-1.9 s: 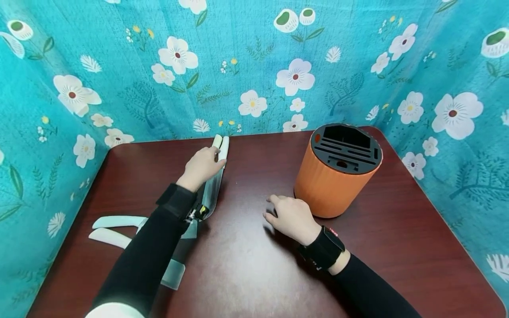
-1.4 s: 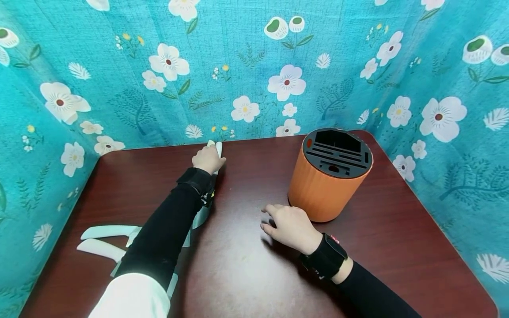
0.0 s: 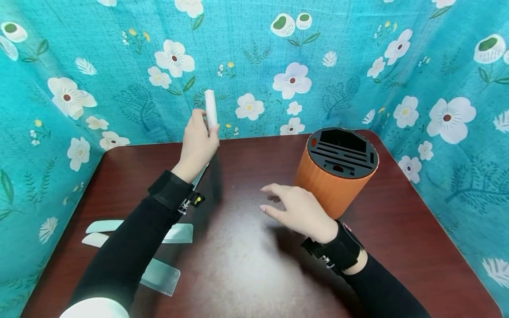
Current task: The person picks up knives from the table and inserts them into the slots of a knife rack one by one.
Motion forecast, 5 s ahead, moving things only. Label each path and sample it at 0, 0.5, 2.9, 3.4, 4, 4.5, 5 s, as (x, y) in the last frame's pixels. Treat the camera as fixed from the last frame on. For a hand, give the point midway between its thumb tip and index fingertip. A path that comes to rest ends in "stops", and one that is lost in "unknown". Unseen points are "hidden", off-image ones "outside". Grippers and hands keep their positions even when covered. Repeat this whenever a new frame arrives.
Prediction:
white-handled chef's knife: (210, 140) (235, 146) hidden (359, 89) (342, 113) (336, 123) (335, 124)
left hand: (208, 121) (233, 130) (201, 228) (202, 231) (198, 233) stops
right hand: (255, 200) (255, 158) unknown

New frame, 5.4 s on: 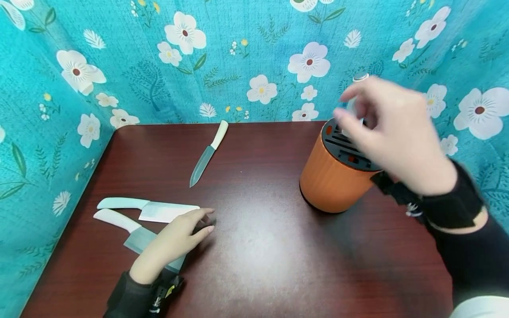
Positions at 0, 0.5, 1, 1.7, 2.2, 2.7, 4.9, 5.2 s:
cream-handled small knife: (208, 153) (208, 153) (218, 140) (221, 136) (219, 133) (224, 131) hidden (431, 75)
left hand: (209, 218) (217, 193) (210, 146) (212, 142) (209, 141) (223, 126) (220, 214) (221, 219)
right hand: (332, 106) (263, 188) (255, 203) (256, 207) (251, 210) (256, 176) unknown

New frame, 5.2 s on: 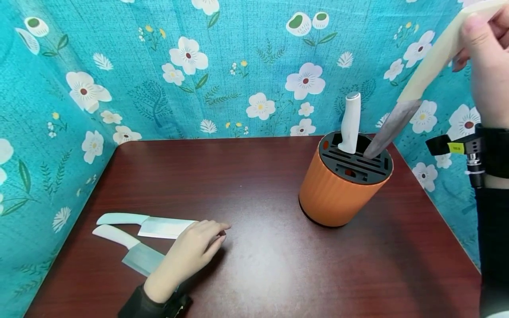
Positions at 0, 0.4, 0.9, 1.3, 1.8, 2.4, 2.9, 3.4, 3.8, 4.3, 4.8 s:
cream-handled small knife: (416, 92) (384, 116) (371, 128) (378, 132) (399, 139) stops
pale blue-handled cleaver: (148, 224) (148, 224) (148, 224) (148, 224) (148, 224) (148, 224) (152, 225) (158, 221) (163, 208) (176, 190) (203, 181)
left hand: (222, 231) (220, 230) (218, 231) (218, 232) (214, 230) (134, 209) (111, 218) (115, 215) (115, 209) (114, 168) (172, 154)
right hand: (455, 17) (393, 82) (373, 114) (385, 116) (341, 145) (254, 211) (250, 217) (250, 219) (251, 222) (249, 215) (243, 206)

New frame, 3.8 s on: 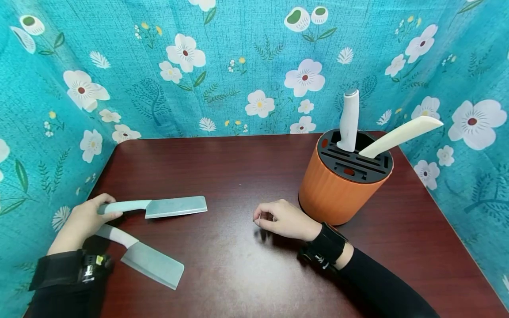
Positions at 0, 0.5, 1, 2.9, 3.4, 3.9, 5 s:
pale blue-handled cleaver: (153, 208) (156, 187) (186, 176) hidden hidden (371, 112) (332, 136)
left hand: (114, 208) (110, 167) (167, 153) (226, 224) (214, 229) (214, 232) (197, 228)
right hand: (249, 222) (247, 215) (240, 205) unknown

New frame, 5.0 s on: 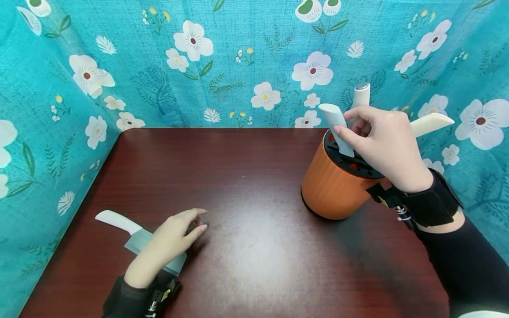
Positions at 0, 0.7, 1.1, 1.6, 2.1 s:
left hand: (201, 219) (112, 208) (106, 215) (107, 213) (102, 195)
right hand: (333, 124) (257, 194) (255, 215) stops

